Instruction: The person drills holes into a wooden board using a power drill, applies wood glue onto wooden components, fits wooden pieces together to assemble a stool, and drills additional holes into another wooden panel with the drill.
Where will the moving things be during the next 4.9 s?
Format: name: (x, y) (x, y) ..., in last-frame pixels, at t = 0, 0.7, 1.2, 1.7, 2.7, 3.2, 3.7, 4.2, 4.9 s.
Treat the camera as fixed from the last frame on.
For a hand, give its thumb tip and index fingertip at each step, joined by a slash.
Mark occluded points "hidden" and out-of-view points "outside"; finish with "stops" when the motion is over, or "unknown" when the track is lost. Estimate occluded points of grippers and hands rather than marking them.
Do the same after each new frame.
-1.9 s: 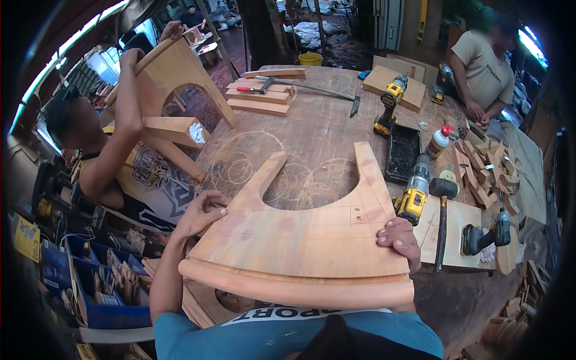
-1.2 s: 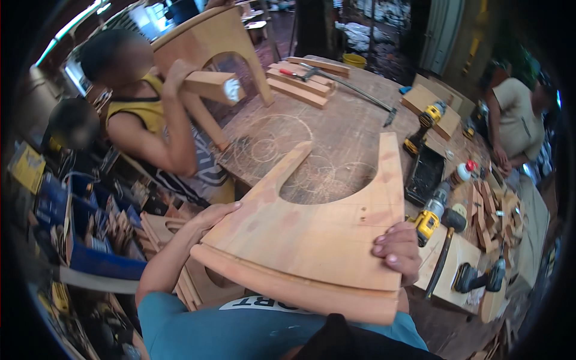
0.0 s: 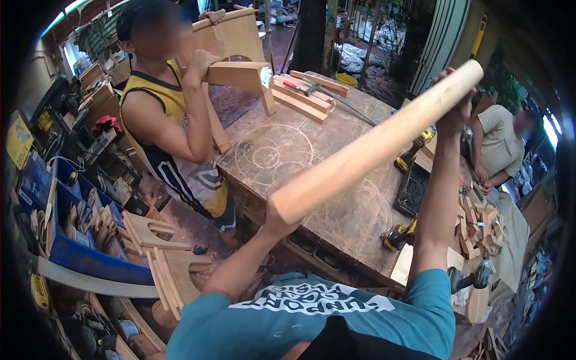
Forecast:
arched wooden stool side panel: (378, 144) (364, 100) (348, 95) (335, 88) (350, 105) (367, 116) (372, 110) (378, 103) (369, 100)
wooden stool panel with curved rail attached: (225, 54) (225, 54) (225, 54) (225, 54) (231, 68) (250, 84) (248, 90) (260, 95) (262, 92)
left hand: (312, 199)/(310, 179) (338, 153)/(332, 140) (304, 173)/(292, 141) (281, 148)/(273, 120) (280, 111)/(282, 75) (279, 117)/(264, 102) (295, 126)/(306, 108) (304, 129)/(314, 116) (310, 132)/(318, 121)
right hand: (471, 89)/(451, 68) (311, 182)/(322, 153) (296, 174)/(314, 153) (298, 175)/(314, 154) (307, 159)/(326, 140) (315, 164)/(330, 146) (313, 165)/(324, 150) (309, 168)/(319, 155) (309, 163)/(318, 147)

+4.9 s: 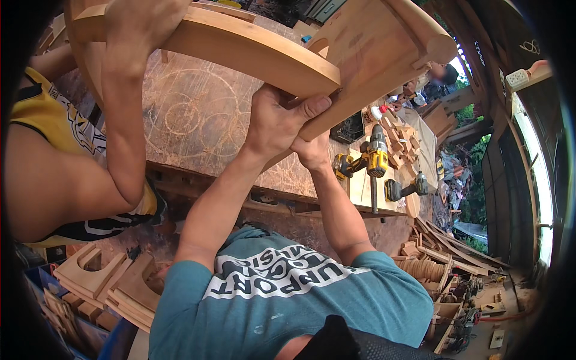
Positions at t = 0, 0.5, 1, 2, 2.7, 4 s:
arched wooden stool side panel: (373, 58) (375, 55) (372, 49) (366, 51) (356, 49) (366, 48)

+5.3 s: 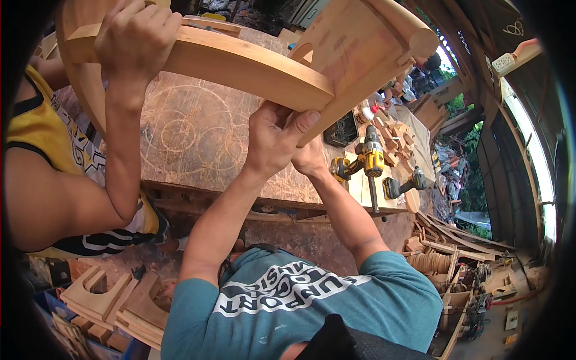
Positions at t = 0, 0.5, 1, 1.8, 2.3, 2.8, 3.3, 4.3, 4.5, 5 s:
arched wooden stool side panel: (356, 54) (354, 55) (344, 58) (338, 56) (346, 53) (347, 56) (351, 55) (344, 57) (332, 62) (297, 71)
wooden stool panel with curved rail attached: (189, 52) (186, 51) (185, 54) outside (98, 24) (105, 15) (103, 18) (105, 16) outside outside
left hand: (316, 113)/(306, 91) (314, 112)/(305, 92) (306, 112)/(299, 93) (308, 111)/(300, 91) (315, 110)/(305, 92) (314, 111)/(305, 94) (315, 114)/(306, 94) (317, 112)/(303, 93) (310, 111)/(299, 93) (292, 109)/(290, 83)
right hand: (278, 130)/(284, 107) (275, 134)/(281, 113) (274, 138)/(282, 102) (275, 138)/(277, 112) (271, 136)/(278, 116) (275, 132)/(279, 115) (275, 135)/(280, 119) (274, 129)/(281, 109) (272, 133)/(283, 101) (267, 138)/(314, 99)

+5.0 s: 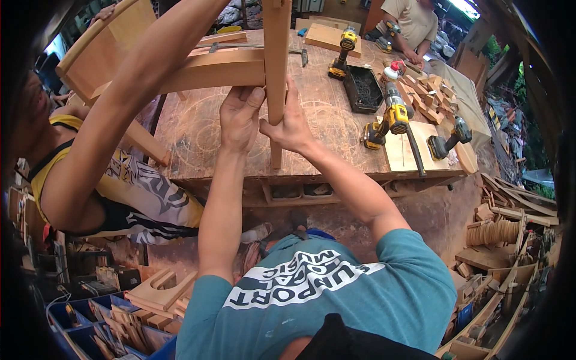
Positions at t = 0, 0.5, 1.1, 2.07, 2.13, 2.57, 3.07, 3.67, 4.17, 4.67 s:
arched wooden stool side panel: (276, 54) (280, 53) (274, 38) stops
wooden stool panel with curved rail attached: (112, 58) (114, 46) (172, 74) hidden hidden hidden (138, 86) stops
metal bar clamp with red handle: (292, 51) (292, 51) (292, 51) (245, 47) (254, 48) (257, 48) outside (465, 116) (467, 194) (459, 193)
left hand: (258, 87)/(256, 67) (261, 83)/(256, 66) (250, 93)/(245, 79) (282, 268)/(272, 272) (262, 208)/(249, 207) (227, 10)/(220, 12) (270, 267)/(264, 268) (377, 192)/(356, 173) (322, 201)/(313, 197) (322, 211)/(314, 209)
right hand: (265, 118)/(293, 71) (267, 120)/(297, 73) (279, 140)/(297, 90) (265, 52)/(269, 45) (272, 55)/(276, 47) (280, 59)/(277, 58) (323, 18)/(328, 18) (414, 101)/(418, 102) (451, 201)/(460, 172) (476, 191)/(471, 175)

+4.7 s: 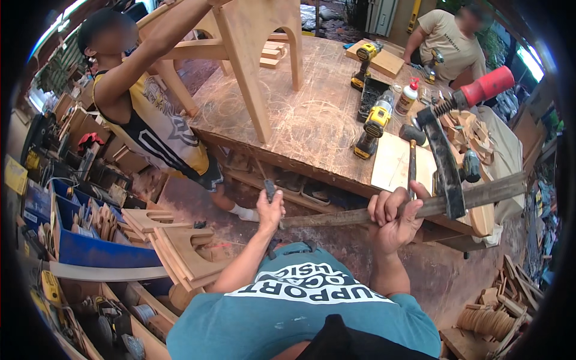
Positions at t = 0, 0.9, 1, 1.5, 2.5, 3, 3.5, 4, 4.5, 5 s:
arched wooden stool side panel: (252, 27) (252, 27) (252, 27) (252, 27) (260, 42) (285, 29) (298, 32) (329, 68) (330, 82) (332, 58)
wooden stool panel with curved rail attached: (178, 50) (178, 50) (178, 50) (178, 50) (206, 62) (177, 37) stops
metal bar clamp with red handle: (409, 210) (326, 144) (329, 145) (322, 136) (308, 123) stops
left hand: (281, 189)/(277, 187) (234, 155)/(228, 146) (227, 137)/(221, 124) (226, 75)/(225, 65) (204, 50)/(225, 43) (255, 91)/(249, 69) (283, 107)/(269, 82) (294, 130)/(285, 104) (297, 135)/(288, 110) (295, 140)/(287, 117)
right hand: (422, 204)/(416, 176) (330, 117)/(335, 117) (330, 118)/(337, 120) (319, 115)/(329, 114) (289, 16)/(271, 23) (295, 25)/(286, 30) (311, 30)/(295, 33) (335, 44)/(297, 42) (348, 56)/(301, 47) (345, 53)/(299, 50)

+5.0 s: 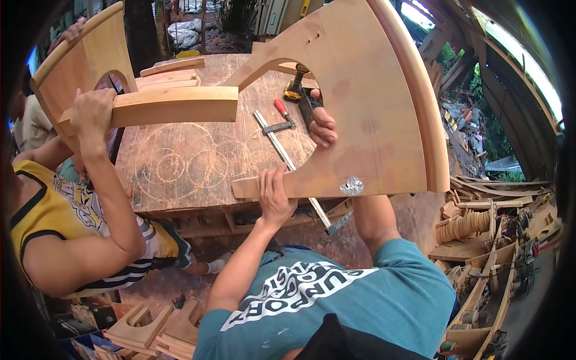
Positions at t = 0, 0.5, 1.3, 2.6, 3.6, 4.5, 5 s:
arched wooden stool side panel: (373, 103) (376, 108) (367, 102) (250, 64) (267, 77) (215, 52) (215, 47)
left hand: (301, 182)/(283, 162) (302, 183)/(284, 164) (294, 188)/(281, 170) (230, 298)/(219, 299) (226, 312)/(222, 314) (218, 319)/(215, 320) (221, 318)/(218, 320)
right hand: (371, 93)/(314, 88) (374, 98)/(316, 93) (362, 104)/(312, 94) (250, 31)/(227, 37) (262, 35)/(241, 43) (227, 35)/(212, 56) (228, 35)/(212, 52)

